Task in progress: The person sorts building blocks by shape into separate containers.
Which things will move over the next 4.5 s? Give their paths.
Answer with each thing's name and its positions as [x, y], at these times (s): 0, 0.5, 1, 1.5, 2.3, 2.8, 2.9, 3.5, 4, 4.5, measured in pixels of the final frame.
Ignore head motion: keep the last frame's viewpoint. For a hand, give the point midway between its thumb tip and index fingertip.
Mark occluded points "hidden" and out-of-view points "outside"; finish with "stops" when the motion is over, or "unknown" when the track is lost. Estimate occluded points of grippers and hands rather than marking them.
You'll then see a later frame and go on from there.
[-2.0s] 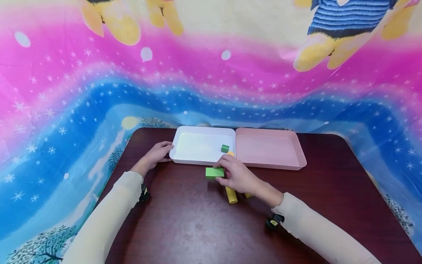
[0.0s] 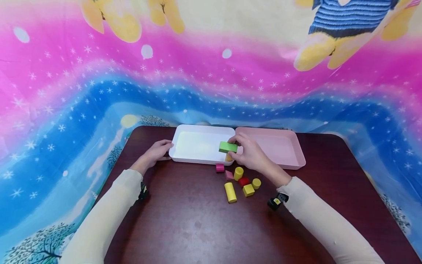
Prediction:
light green rectangular block: [228, 147] [232, 143] [232, 140] [232, 140] [230, 143] [229, 143] [229, 143] [229, 144] [228, 146] [227, 150]
right hand: [231, 150] [234, 145] stops

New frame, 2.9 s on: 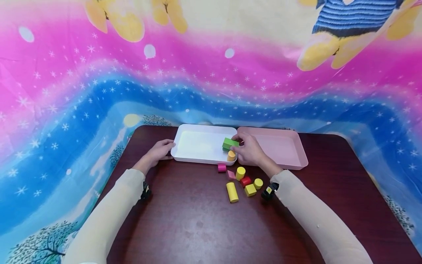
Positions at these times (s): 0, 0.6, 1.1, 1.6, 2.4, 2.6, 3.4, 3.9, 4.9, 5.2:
light green rectangular block: [231, 143] [231, 144] [230, 145] [229, 150] [228, 149] [227, 149] stops
right hand: [234, 144] [234, 144] [234, 144] [235, 142] [235, 145] [233, 144] [235, 145] [228, 151] [218, 165] [216, 170]

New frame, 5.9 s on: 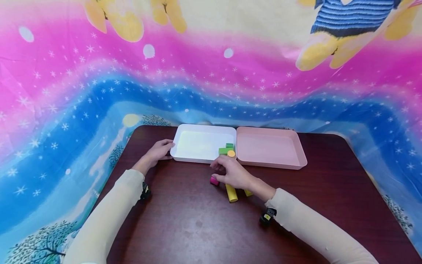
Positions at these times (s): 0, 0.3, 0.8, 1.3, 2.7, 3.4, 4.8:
magenta cylinder block: [214, 180] [214, 180] [215, 180] [215, 181] [215, 182] [215, 180] [214, 166]
right hand: [214, 173] [213, 176] [212, 179] [212, 181] [211, 184] [211, 181] [211, 167]

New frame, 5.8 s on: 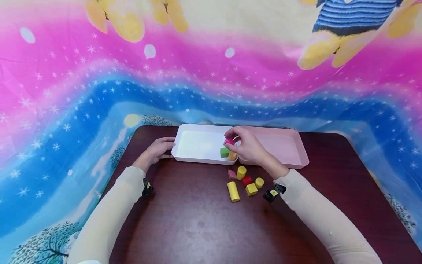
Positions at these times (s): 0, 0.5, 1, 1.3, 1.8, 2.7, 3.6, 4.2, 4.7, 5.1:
magenta cylinder block: [229, 142] [231, 138] [233, 135] [232, 134] [233, 134] [233, 137] [228, 134] stops
right hand: [227, 142] [229, 137] [232, 134] [231, 134] [231, 133] [232, 137] [233, 138] [235, 138] [234, 143] [233, 145]

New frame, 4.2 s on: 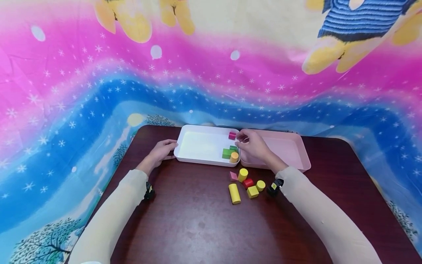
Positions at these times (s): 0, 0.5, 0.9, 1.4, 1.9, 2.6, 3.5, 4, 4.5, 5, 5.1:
right hand: [238, 140] [236, 144] [236, 147] [235, 154] [235, 162] [232, 171] [231, 175] stops

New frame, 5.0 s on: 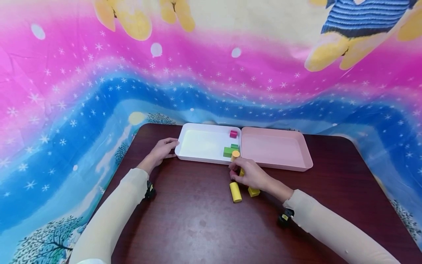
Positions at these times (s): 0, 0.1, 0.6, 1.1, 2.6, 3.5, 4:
pink triangular block: [233, 174] [233, 174] [232, 173] [230, 170] [226, 156] [226, 148] [227, 147]
right hand: [232, 174] [232, 174] [232, 172] [230, 169] [226, 156] [226, 148] [227, 148]

